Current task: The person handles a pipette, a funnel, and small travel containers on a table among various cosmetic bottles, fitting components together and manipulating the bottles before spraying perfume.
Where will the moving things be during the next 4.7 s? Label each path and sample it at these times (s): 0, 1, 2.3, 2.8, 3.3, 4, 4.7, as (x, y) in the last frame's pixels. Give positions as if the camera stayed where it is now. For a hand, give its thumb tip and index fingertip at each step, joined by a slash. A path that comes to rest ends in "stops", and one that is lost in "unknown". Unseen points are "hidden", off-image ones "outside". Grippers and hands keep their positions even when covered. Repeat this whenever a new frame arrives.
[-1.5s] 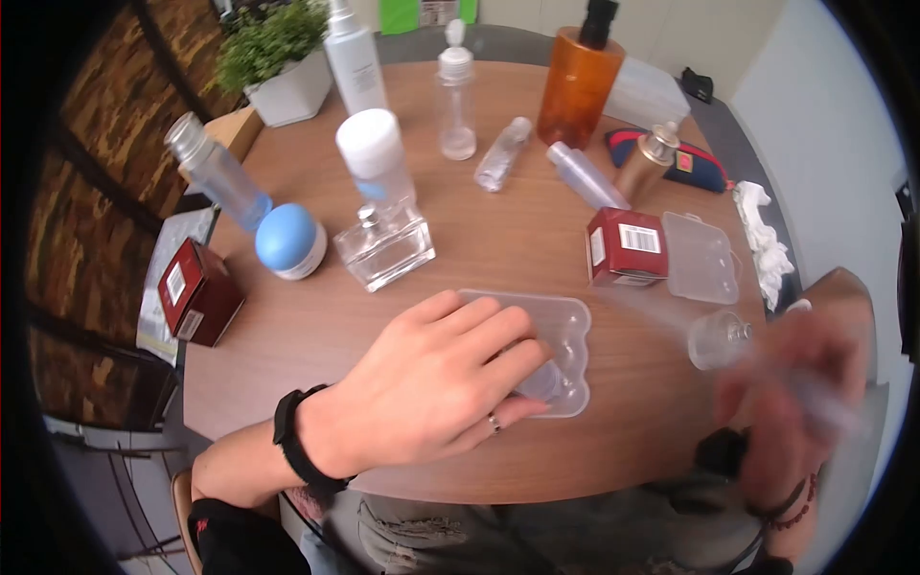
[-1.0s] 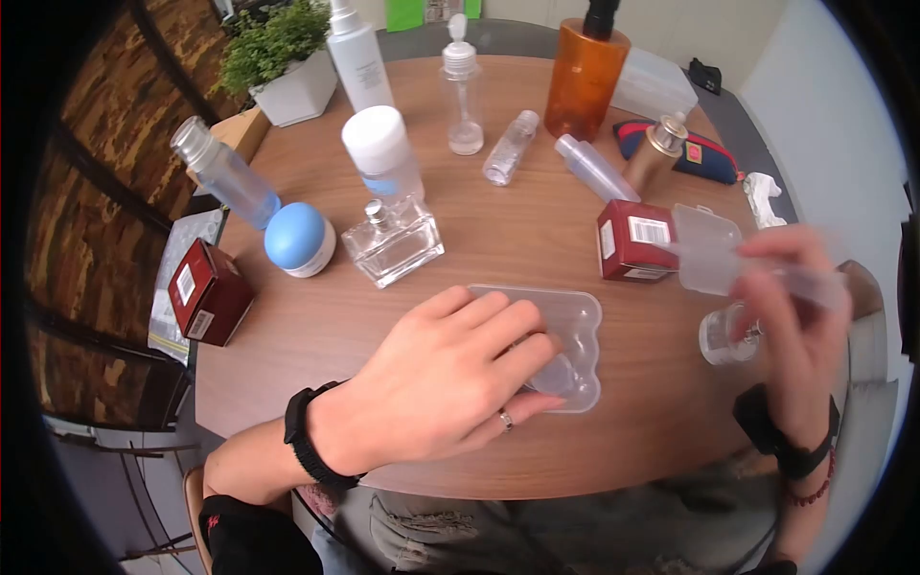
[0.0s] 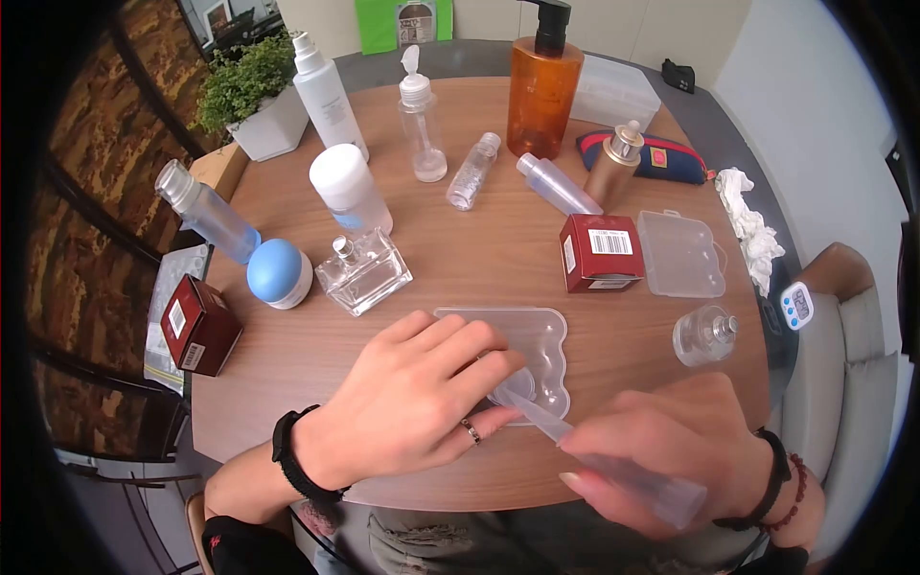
translucent plastic pipette: (611, 463) (736, 283) (770, 273) (638, 438) (625, 432) (640, 435) (658, 396)
left hand: (496, 417)/(515, 368) (503, 415)/(516, 369) (505, 415)/(520, 371) (498, 406)/(505, 357) (449, 400)/(461, 335) (471, 389)/(486, 334) (500, 406)/(525, 339)
right hand: (577, 483)/(578, 446) (725, 280)/(720, 270) (748, 254)/(734, 256) (619, 461)/(618, 437) (613, 444)/(603, 402) (634, 452)/(618, 435) (649, 414)/(645, 376)

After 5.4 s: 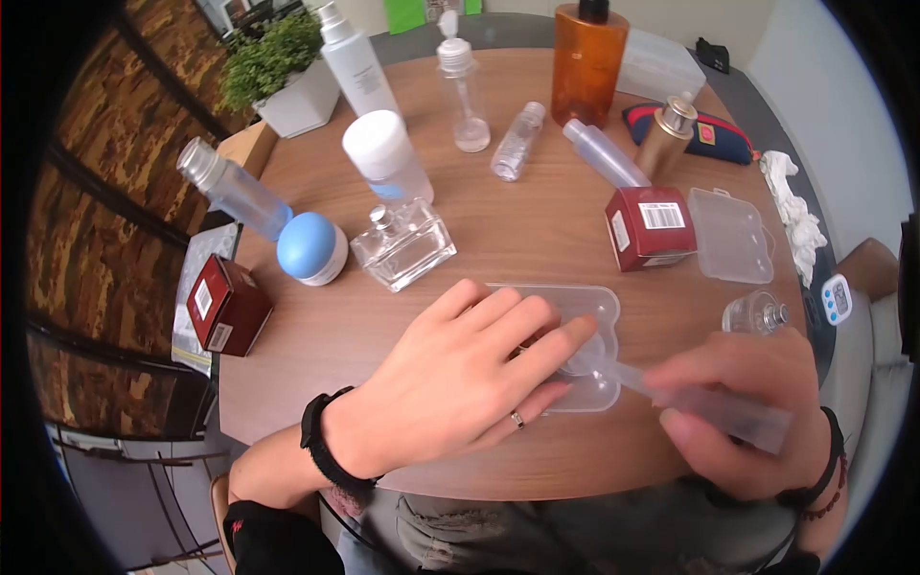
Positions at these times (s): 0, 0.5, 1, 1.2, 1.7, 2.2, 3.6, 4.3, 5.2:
translucent plastic pipette: (693, 400) (676, 406) (703, 421) (690, 444) (700, 443) (684, 426) (705, 439) (674, 440) (702, 470)
left hand: (547, 394)/(587, 327) (550, 395)/(586, 337) (551, 392)/(576, 337) (551, 393)/(573, 337) (553, 387)/(578, 332) (562, 383)/(583, 336) (558, 398)/(584, 358) stops
right hand: (678, 415)/(663, 378) (654, 434)/(643, 389) (660, 444)/(651, 400) (652, 445)/(641, 408) (674, 446)/(652, 415) (668, 440)/(650, 410) (658, 452)/(660, 422) (651, 455)/(654, 428) (660, 469)/(653, 447)

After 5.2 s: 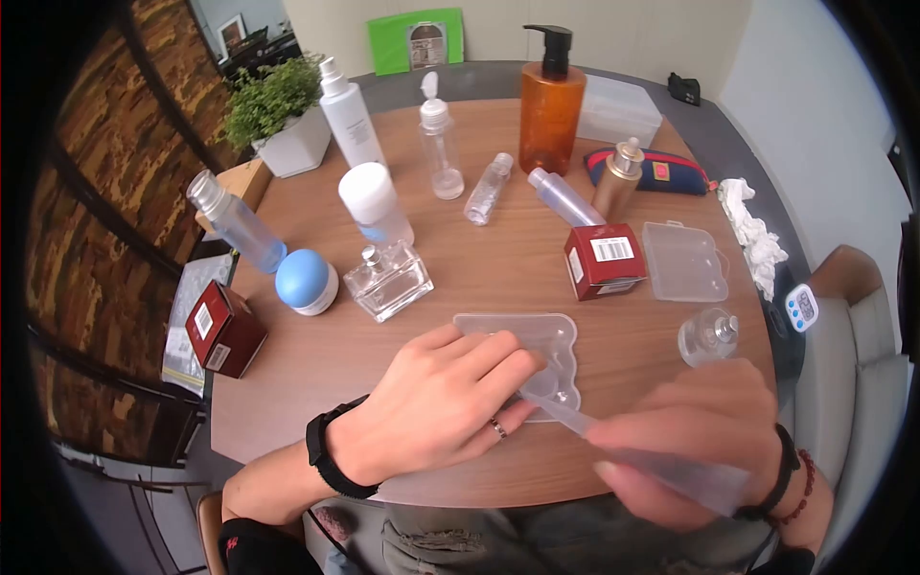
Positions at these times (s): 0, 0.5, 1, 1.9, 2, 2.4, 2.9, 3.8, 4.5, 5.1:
translucent plastic pipette: (643, 456) (630, 450) (639, 440) (716, 277) (714, 277) (658, 421) (661, 388) (724, 347) (675, 406) (702, 385)
left hand: (519, 409)/(534, 371) (519, 408)/(533, 369) (524, 406)/(535, 369) (522, 400)/(517, 363) (526, 405)/(514, 360) (530, 406)/(533, 344) (526, 406)/(533, 347) (528, 416)/(529, 364) stops
right hand: (607, 460)/(589, 432) (618, 446)/(593, 440) (632, 436)/(599, 425) (702, 281)/(686, 264) (703, 284)/(683, 262) (646, 445)/(620, 408) (641, 421)/(617, 392) (679, 361)/(669, 310) (670, 430)/(653, 373) (679, 410)/(667, 369)

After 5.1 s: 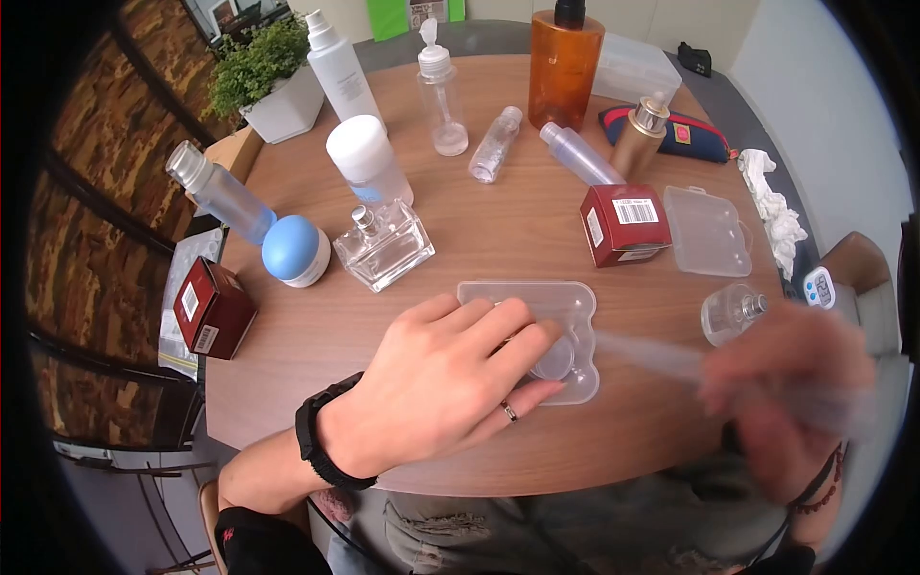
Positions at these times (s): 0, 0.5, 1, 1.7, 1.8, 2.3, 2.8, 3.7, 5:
translucent plastic pipette: (747, 379) (777, 252) (664, 414) (786, 258) (780, 319) (667, 414) (775, 266) (748, 271) (771, 357)
left hand: (542, 386)/(548, 336) (542, 386)/(549, 335) (543, 384)/(551, 335) (542, 380)/(546, 336) (541, 379)/(544, 335) (546, 386)/(549, 334) (543, 381)/(546, 333) (546, 383)/(549, 334) (496, 316)/(455, 171)
right hand: (721, 408)/(710, 358) (753, 263)/(735, 230) (651, 427)/(637, 388) (780, 268)/(761, 244) (789, 314)/(770, 275) (659, 426)/(647, 403) (750, 288)/(738, 261) (743, 271)/(727, 254) (756, 367)/(742, 348)

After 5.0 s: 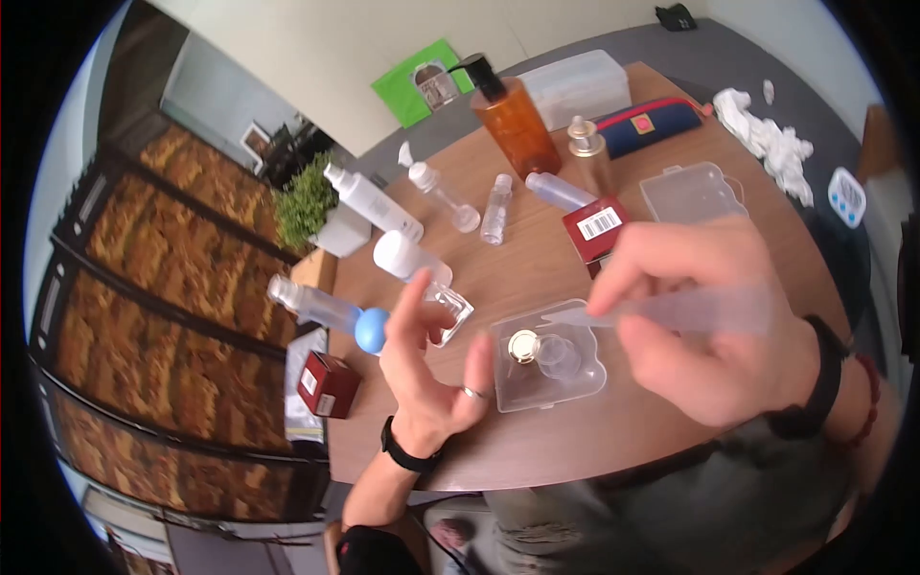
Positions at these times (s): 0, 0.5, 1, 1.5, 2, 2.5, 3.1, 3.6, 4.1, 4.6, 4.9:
translucent plastic pipette: (664, 312) (742, 302) (756, 279) (797, 170) (817, 148) (839, 140) (799, 159) (806, 163) (808, 154) hidden hidden
gold dropper bottle: (591, 160) (591, 160) (591, 160) (591, 160) (592, 161) (494, 187) (523, 204) stops
left hand: (488, 340)/(422, 266) (434, 343)/(404, 301) (455, 294)/(433, 274) (469, 268)/(439, 198) (599, 161)/(575, 124) (505, 182)/(480, 162) (535, 203)/(511, 183) (384, 134)/(371, 127) (480, 241)/(475, 210) (555, 381)/(560, 320) (541, 369)/(540, 320)
right hand: (642, 326)/(623, 314) (718, 323)/(699, 315) (735, 289)/(726, 285) (772, 180)/(752, 163) (792, 115)/(783, 65) (815, 116)/(792, 72) (775, 155)/(759, 100) (793, 167)/(775, 113) (797, 141)/(765, 149) unknown

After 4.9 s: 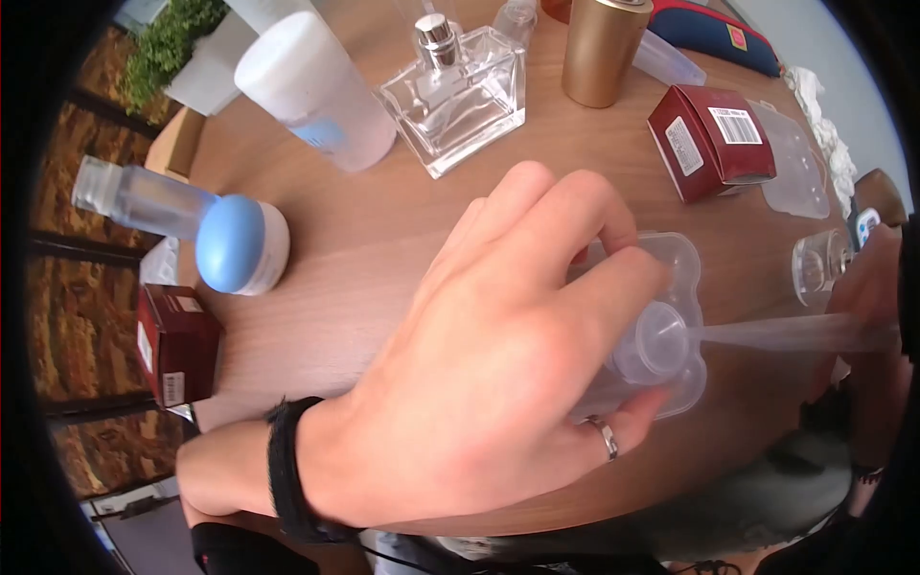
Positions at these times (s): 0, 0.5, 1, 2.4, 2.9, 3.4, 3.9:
translucent plastic pipette: hidden hidden (820, 389) (821, 406) (821, 425) (802, 430) (788, 446)
left hand: (624, 373)/(658, 281) (616, 387)/(664, 298) (634, 395)/(654, 297) (616, 401)/(649, 320) (614, 396)/(640, 326) (592, 398)/(611, 331) (592, 393)/(605, 331)

